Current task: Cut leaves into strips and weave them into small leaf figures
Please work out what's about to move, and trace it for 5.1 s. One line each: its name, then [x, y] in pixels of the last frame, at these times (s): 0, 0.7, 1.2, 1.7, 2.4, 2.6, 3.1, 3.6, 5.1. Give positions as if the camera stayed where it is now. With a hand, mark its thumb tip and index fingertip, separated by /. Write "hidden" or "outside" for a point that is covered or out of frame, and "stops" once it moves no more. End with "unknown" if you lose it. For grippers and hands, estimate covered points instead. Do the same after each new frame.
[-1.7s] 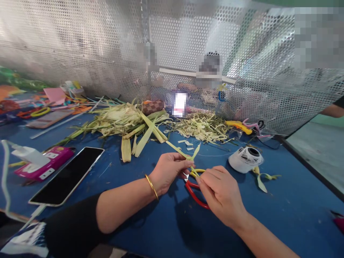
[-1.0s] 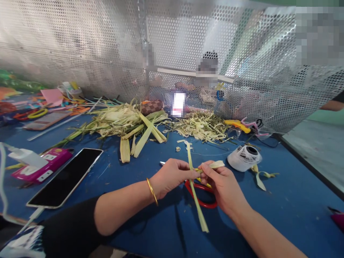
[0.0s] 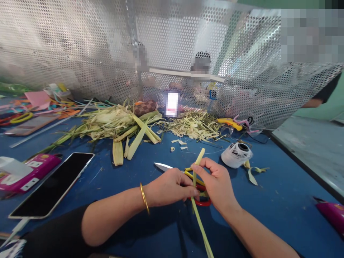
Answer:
woven pale green leaf strips: [194, 187] [189, 175] [186, 158] [185, 162] [184, 162] [184, 163] [186, 170] [188, 174] [185, 164]
left hand: [198, 192]/[195, 204] [197, 171]/[189, 182] [191, 163]/[192, 163] [192, 165]/[189, 163] [186, 158]/[187, 161] [187, 163]/[187, 164] [192, 163]/[192, 175] [195, 176]/[193, 183] [190, 166]/[192, 164]
right hand: [192, 165]/[197, 175] [199, 164]/[197, 171] [189, 179]/[178, 173] [191, 185]/[183, 188] [194, 168]/[192, 170] [186, 179]/[187, 189] [199, 161]/[193, 165] [200, 159]/[196, 164] [181, 194]/[176, 190]

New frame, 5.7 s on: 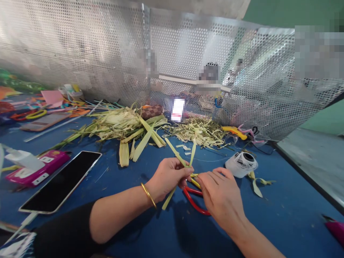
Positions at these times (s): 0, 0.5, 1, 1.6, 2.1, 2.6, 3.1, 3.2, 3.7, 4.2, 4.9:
woven pale green leaf strips: [189, 171] [194, 165] [198, 175] [194, 179] [197, 192] [189, 172] [190, 171] [189, 169] [196, 174] [195, 174] [191, 171]
left hand: [195, 170]/[193, 172] [198, 169]/[199, 169] [192, 159]/[195, 171] [200, 178]/[199, 187] [206, 193]/[203, 205] [192, 173]/[197, 180] [200, 172]/[199, 173] [200, 171]/[198, 173] [203, 175]/[202, 181] [198, 174]/[197, 174] [193, 173]/[189, 170]
right hand: [200, 178]/[197, 186] [209, 172]/[201, 170] [213, 176]/[204, 172] [207, 175]/[199, 178] [201, 169]/[201, 177] [201, 178]/[197, 179] [196, 182]/[192, 181] [195, 183]/[189, 180] [203, 173]/[201, 176] [197, 168]/[197, 179] [199, 179]/[192, 176]

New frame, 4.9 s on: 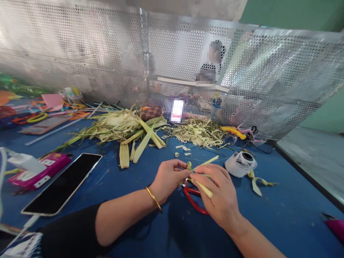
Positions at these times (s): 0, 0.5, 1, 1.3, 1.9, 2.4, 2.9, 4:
woven pale green leaf strips: [190, 171] [197, 175] [189, 170] [188, 167] [193, 172] [193, 173] [195, 181] [198, 193]
left hand: [192, 173]/[189, 170] [200, 181]/[197, 181] [194, 169]/[188, 169] [193, 168]/[188, 169] [197, 172]/[190, 170] [194, 174]/[190, 173] [194, 184]/[198, 184] [206, 200]/[198, 203]
right hand: [198, 178]/[191, 176] [200, 170]/[200, 177] [203, 173]/[198, 172] [194, 181]/[189, 183] [204, 170]/[201, 179] [197, 173]/[200, 187] [196, 174]/[197, 180] [201, 166]/[204, 176]

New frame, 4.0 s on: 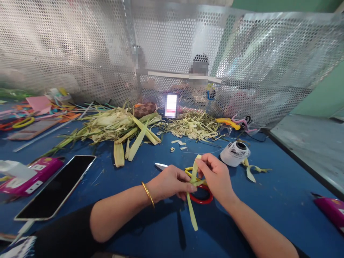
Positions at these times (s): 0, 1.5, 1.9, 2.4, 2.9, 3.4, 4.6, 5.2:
woven pale green leaf strips: [192, 185] [183, 163] [182, 161] [181, 161] [187, 172] [184, 178] [179, 161] [179, 163]
left hand: [200, 191]/[193, 194] [187, 164]/[187, 165] [185, 158]/[184, 163] [186, 158]/[182, 162] [195, 172]/[193, 179] [193, 169]/[191, 184] [182, 151]/[186, 162] [185, 156]/[186, 165]
right hand: [195, 159]/[198, 169] [181, 192]/[175, 185] [192, 167]/[189, 166] [190, 168]/[191, 179] [192, 162]/[194, 170] [201, 154]/[200, 150] unknown

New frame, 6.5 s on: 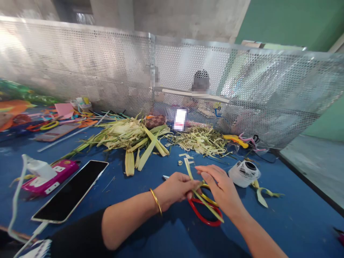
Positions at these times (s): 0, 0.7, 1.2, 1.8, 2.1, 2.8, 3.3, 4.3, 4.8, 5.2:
woven pale green leaf strips: [195, 186] [193, 173] [192, 175] [190, 174] [189, 172] [195, 194] [198, 193] [193, 178] [190, 174] [203, 173]
left hand: [202, 183]/[199, 197] [200, 177]/[200, 177] [198, 181]/[197, 178] [196, 173]/[195, 175] [194, 172]/[194, 175] [202, 195]/[200, 202] [213, 202]/[205, 210] [203, 180]/[201, 183] [197, 174]/[195, 174] [180, 156]/[178, 156]
right hand: [201, 175]/[194, 175] [206, 186]/[193, 179] [193, 192]/[189, 194] [201, 180]/[199, 184] [196, 185]/[196, 197] [208, 172]/[208, 170] [200, 179]/[201, 188] [192, 191]/[187, 193] [201, 180]/[196, 172] [214, 175]/[206, 177]

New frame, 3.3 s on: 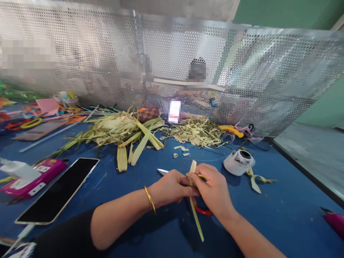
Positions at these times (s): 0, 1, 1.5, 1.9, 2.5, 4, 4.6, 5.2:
woven pale green leaf strips: [191, 184] [186, 170] [184, 166] [196, 164] [187, 171] [191, 177] stops
left hand: [206, 193]/[198, 201] [196, 171]/[194, 174] [191, 166]/[189, 166] [173, 148]/[172, 148] [191, 165]/[192, 171] [195, 168]/[199, 177] [198, 177]/[196, 185] [197, 174]/[197, 184]
right hand: [193, 170]/[195, 179] [185, 183]/[181, 185] [195, 172]/[189, 163] [207, 165]/[200, 168] [203, 169]/[200, 165] [195, 174]/[189, 178] [197, 168]/[195, 171] [204, 163]/[201, 164]

